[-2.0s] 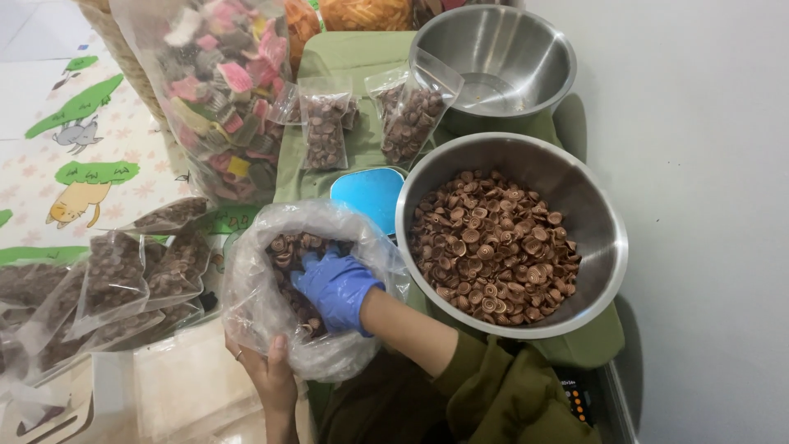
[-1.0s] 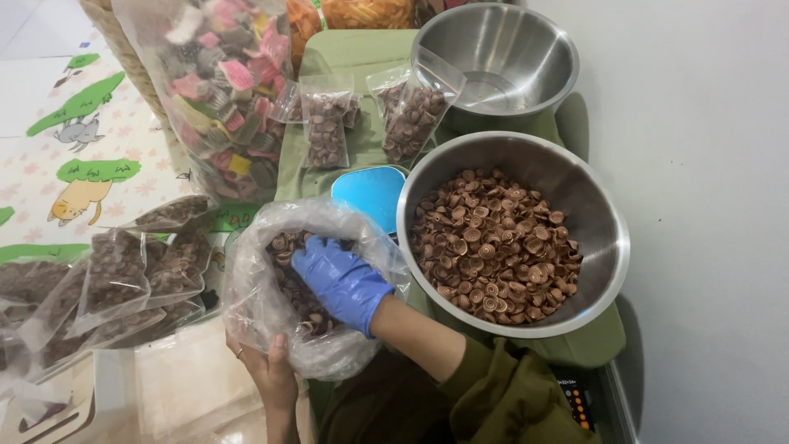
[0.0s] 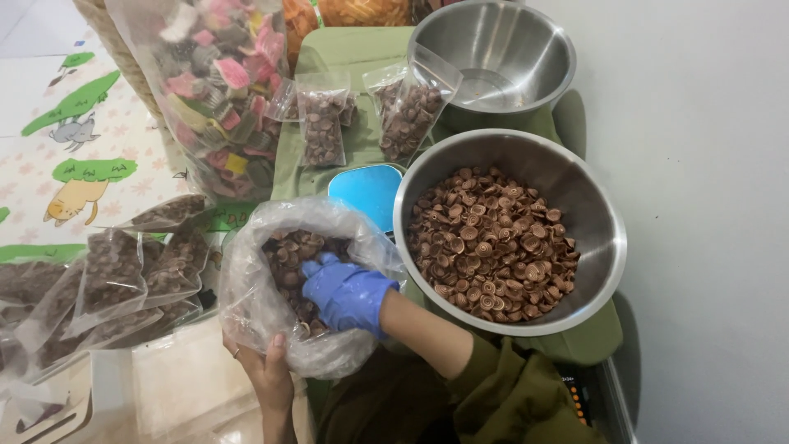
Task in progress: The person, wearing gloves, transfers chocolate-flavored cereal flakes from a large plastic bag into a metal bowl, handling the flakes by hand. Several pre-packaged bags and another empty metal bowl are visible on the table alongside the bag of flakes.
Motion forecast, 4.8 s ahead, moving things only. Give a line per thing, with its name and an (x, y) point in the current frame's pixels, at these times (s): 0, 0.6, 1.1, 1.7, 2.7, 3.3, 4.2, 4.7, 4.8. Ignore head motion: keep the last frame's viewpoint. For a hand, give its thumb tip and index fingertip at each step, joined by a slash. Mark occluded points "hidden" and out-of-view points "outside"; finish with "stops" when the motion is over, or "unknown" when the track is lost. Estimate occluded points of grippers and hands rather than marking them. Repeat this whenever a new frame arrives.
handful of chocolate cereal flakes: hidden hidden hidden hidden (316, 253) (502, 224) stops
right hand: (321, 315)/(312, 301) (326, 324)/(287, 274) (333, 319)/(295, 284) (318, 305)/(297, 292) (295, 261)/(303, 261) (476, 225)/(491, 212) (484, 222)/(493, 207) stops

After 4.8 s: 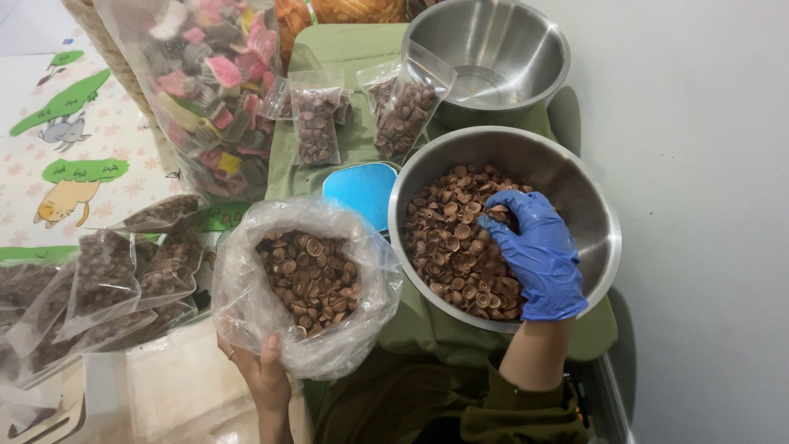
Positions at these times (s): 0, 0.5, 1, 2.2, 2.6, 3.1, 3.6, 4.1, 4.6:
handful of chocolate cereal flakes: hidden hidden hidden hidden (296, 258) (427, 220) hidden hidden hidden
right hand: (482, 219)/(487, 202) (402, 250)/(407, 222) (335, 301)/(299, 269) (304, 287)/(302, 297) (312, 279)/(284, 273) (428, 217)/(407, 212) (481, 279)/(464, 231) (465, 274)/(440, 237) (463, 275)/(440, 237)

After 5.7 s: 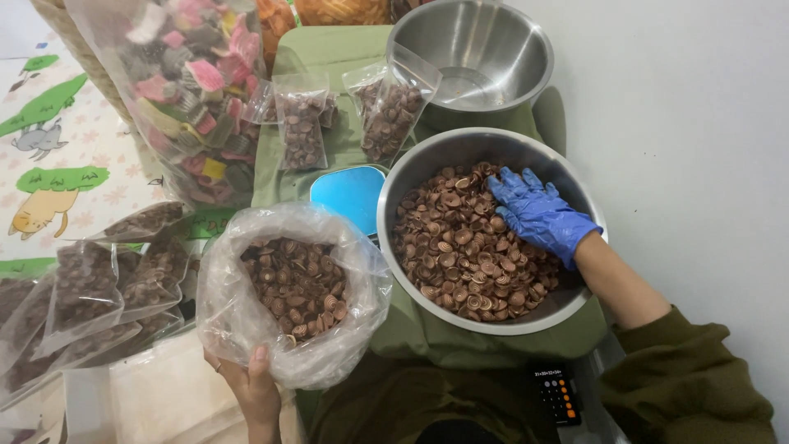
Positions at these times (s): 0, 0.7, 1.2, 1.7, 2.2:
right hand: (499, 209)/(490, 178) (403, 282)/(384, 236) (324, 293)/(296, 267) (305, 309)/(278, 279) (308, 306)/(279, 280)

